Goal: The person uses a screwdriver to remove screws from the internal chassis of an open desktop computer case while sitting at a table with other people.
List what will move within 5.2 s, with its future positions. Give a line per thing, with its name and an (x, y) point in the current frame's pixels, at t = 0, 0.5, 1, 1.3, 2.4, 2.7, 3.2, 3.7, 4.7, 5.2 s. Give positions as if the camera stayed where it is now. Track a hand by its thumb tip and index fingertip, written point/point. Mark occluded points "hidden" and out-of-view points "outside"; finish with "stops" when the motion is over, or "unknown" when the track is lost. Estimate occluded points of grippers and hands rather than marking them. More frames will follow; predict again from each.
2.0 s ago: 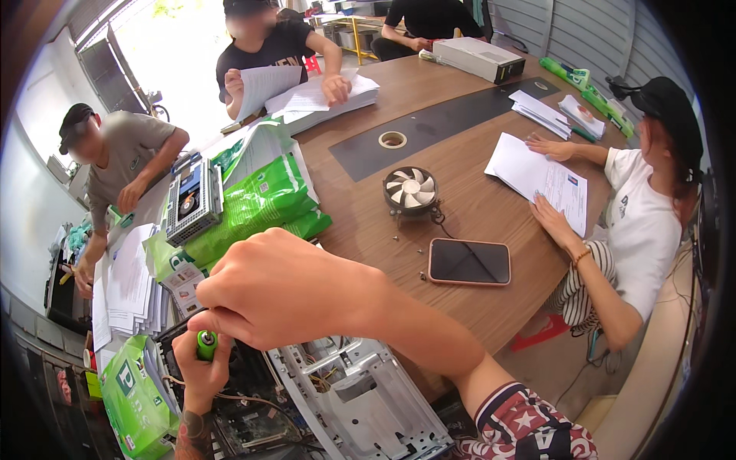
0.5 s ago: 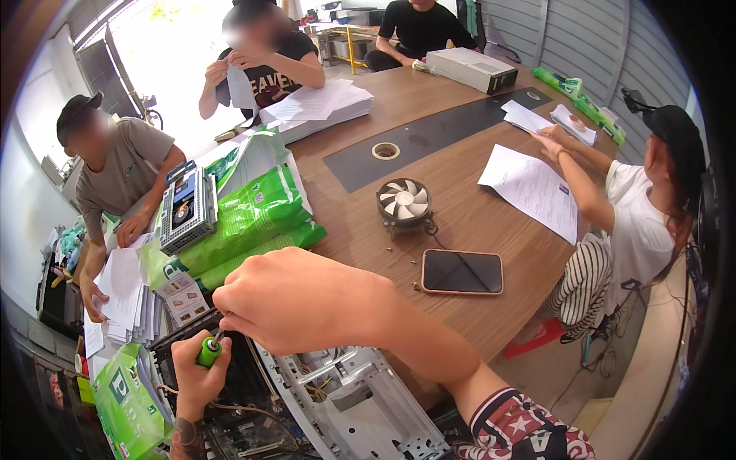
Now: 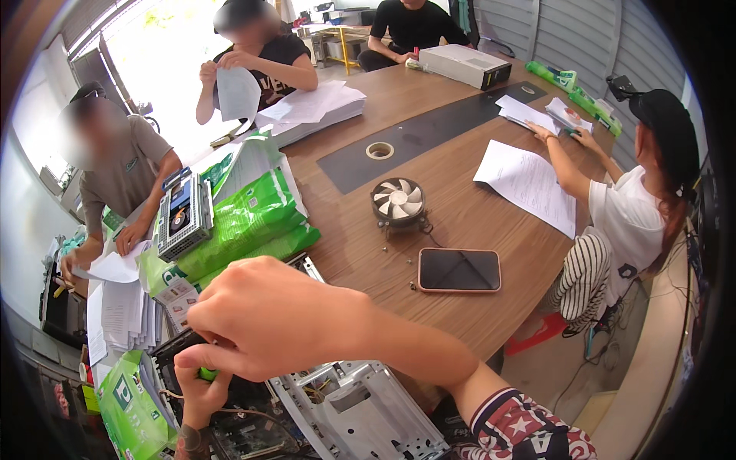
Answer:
green and black screwdriver: (207, 373) (194, 369) (187, 341) (198, 342) (219, 337) (209, 333) (195, 336) (162, 290) (194, 286) (198, 280)
left hand: (229, 357)/(220, 355) (219, 362)/(207, 361) (214, 335)/(198, 349) (222, 337)/(200, 336) (232, 340)/(207, 327) (223, 336)/(196, 324) (211, 336)/(187, 325) (171, 335)/(132, 306) (235, 333)/(234, 323) (238, 333)/(232, 330)
right hand: (196, 357)/(233, 337) (177, 342)/(216, 332) (189, 303)/(218, 308) (226, 282)/(244, 283) (268, 324)/(266, 321) (259, 317)/(265, 315) (214, 340)/(221, 313) (192, 294)/(195, 266) (220, 317)/(206, 304) (225, 315)/(213, 302)

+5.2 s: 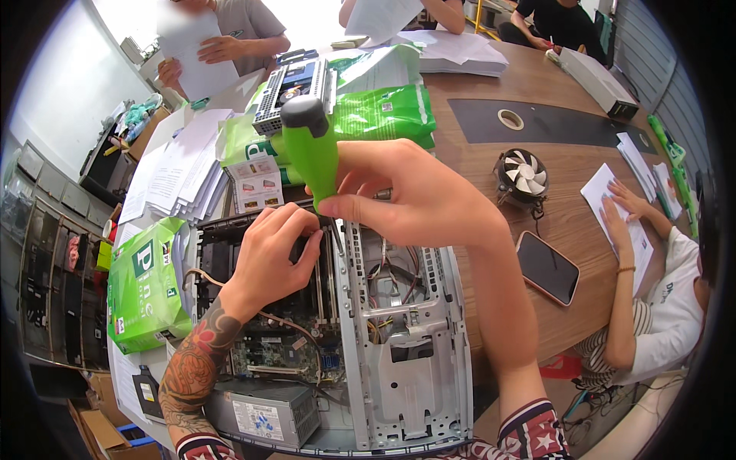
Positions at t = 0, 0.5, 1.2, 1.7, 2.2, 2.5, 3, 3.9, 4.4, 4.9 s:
green and black screwdriver: (313, 159) (291, 183) (255, 200) (284, 163) (288, 162) (324, 129) (397, 80) (387, 90) (383, 101) (380, 96)
left hand: (316, 236)/(313, 229) (314, 244)/(317, 228) (303, 249)/(297, 237) (301, 248)/(302, 223) (299, 247)/(301, 233) (302, 244)/(306, 232) (295, 245)/(298, 234) (332, 276)/(335, 236) (332, 283)/(333, 242) (331, 284)/(329, 250)
right hand: (330, 209)/(319, 189) (304, 236)/(318, 198) (299, 242)/(305, 217) (316, 220)/(328, 202) (320, 219)/(327, 202) (350, 193)/(357, 176) (406, 161)/(400, 128) (397, 168)/(401, 148) (392, 173)/(395, 151) (392, 172)/(394, 150)

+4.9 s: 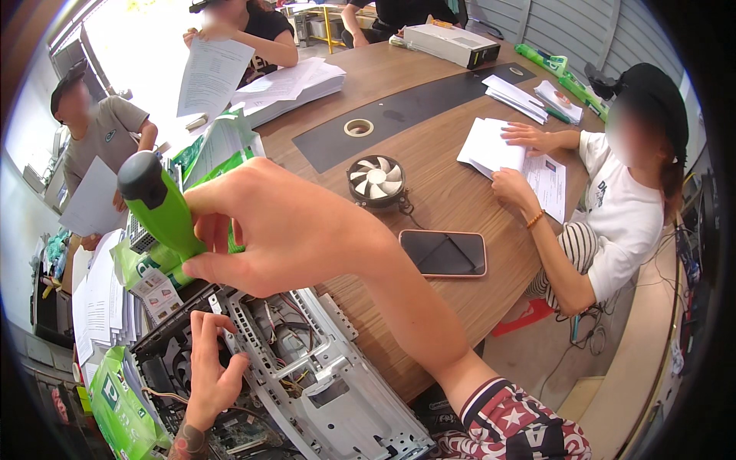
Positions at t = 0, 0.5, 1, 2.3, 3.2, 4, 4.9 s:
green and black screwdriver: (166, 214) (165, 220) (162, 230) (217, 215) (246, 224) (244, 213) (241, 219)
left hand: (243, 361)/(228, 333) (239, 358)/(228, 334) (230, 359)/(223, 336) (218, 328)/(210, 333) (217, 329)/(213, 334) stops
right hand: (200, 271)/(198, 250) (198, 274)/(199, 255) (197, 276)/(196, 256) (238, 251)/(236, 238) (264, 254)/(270, 228) (231, 234)/(259, 204) (233, 242)/(241, 205)

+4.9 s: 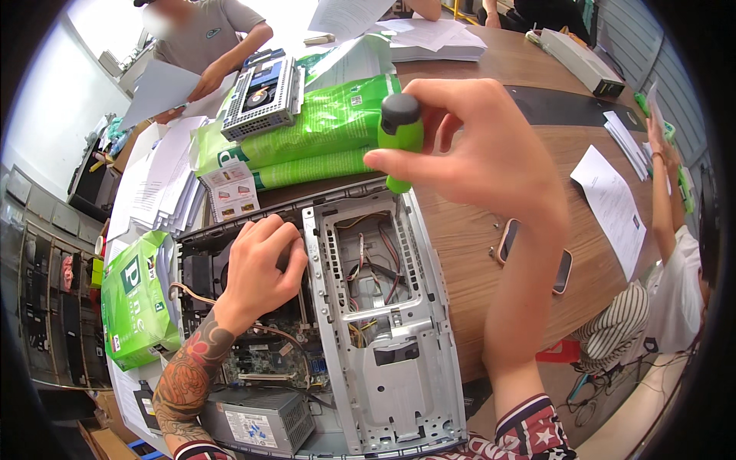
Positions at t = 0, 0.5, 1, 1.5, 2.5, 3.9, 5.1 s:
green and black screwdriver: (400, 138) (411, 141) (398, 165) (408, 165) hidden (429, 144) (418, 153)
left hand: (297, 245)/(292, 247) (298, 244)/(294, 245) (299, 244)/(296, 243) (303, 243)/(299, 244) (264, 230)/(261, 239) (309, 222)/(315, 218) (299, 234)/(308, 227)
right hand: (383, 158)/(403, 124) (391, 155)/(425, 136) (390, 183)/(404, 150) (396, 182)/(411, 158) (336, 174)/(357, 148) (419, 144)/(440, 129) (380, 177)/(411, 154)

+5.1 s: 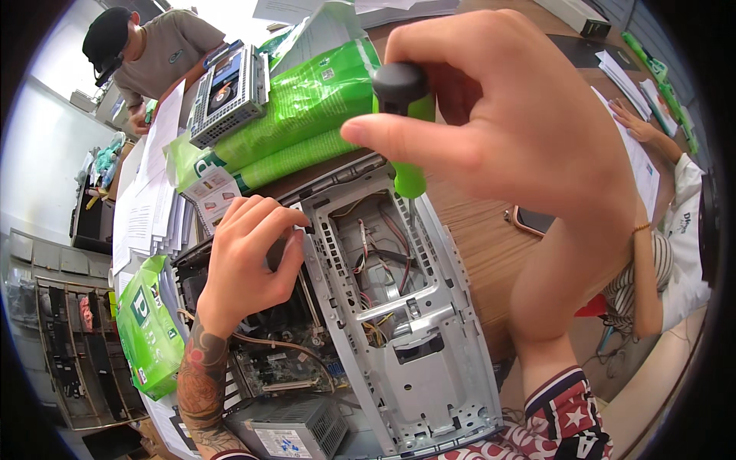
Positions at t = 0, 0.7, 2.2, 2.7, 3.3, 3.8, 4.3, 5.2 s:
green and black screwdriver: (405, 121) (416, 165) (391, 168) (393, 163) (400, 158) (413, 180) (415, 163) (413, 161)
right hand: (361, 160)/(396, 123) (390, 200)/(412, 147) (379, 196)/(430, 155) (382, 190)/(430, 151) (383, 182)/(431, 148) (407, 196)/(409, 152) (425, 185)/(427, 154) (430, 174)/(408, 123)

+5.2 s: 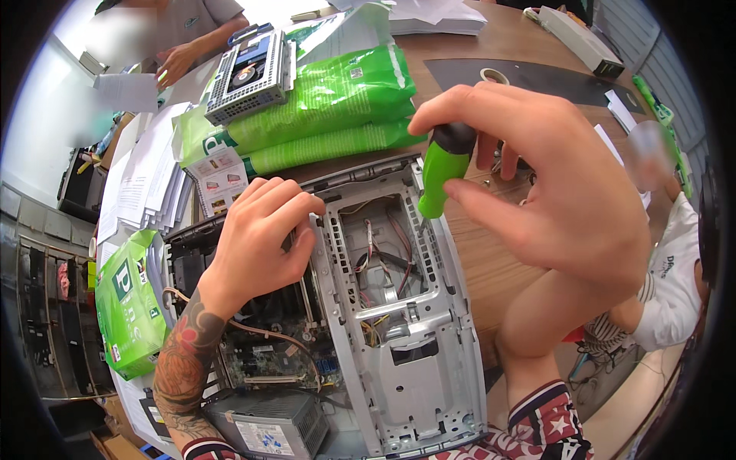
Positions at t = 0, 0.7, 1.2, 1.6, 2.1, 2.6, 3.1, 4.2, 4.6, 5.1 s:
green and black screwdriver: (443, 170) (449, 184) (479, 151) (481, 164) (443, 168) (427, 151) (396, 170) hidden hidden hidden
right hand: (455, 185)/(445, 135) (478, 204)/(445, 150) (505, 173)/(495, 109) (514, 187)/(500, 124) (454, 184)/(450, 132) (460, 151)/(436, 98) (414, 182)/(411, 134) (351, 175)/(367, 144) (342, 170)/(355, 125) (330, 159)/(349, 133)

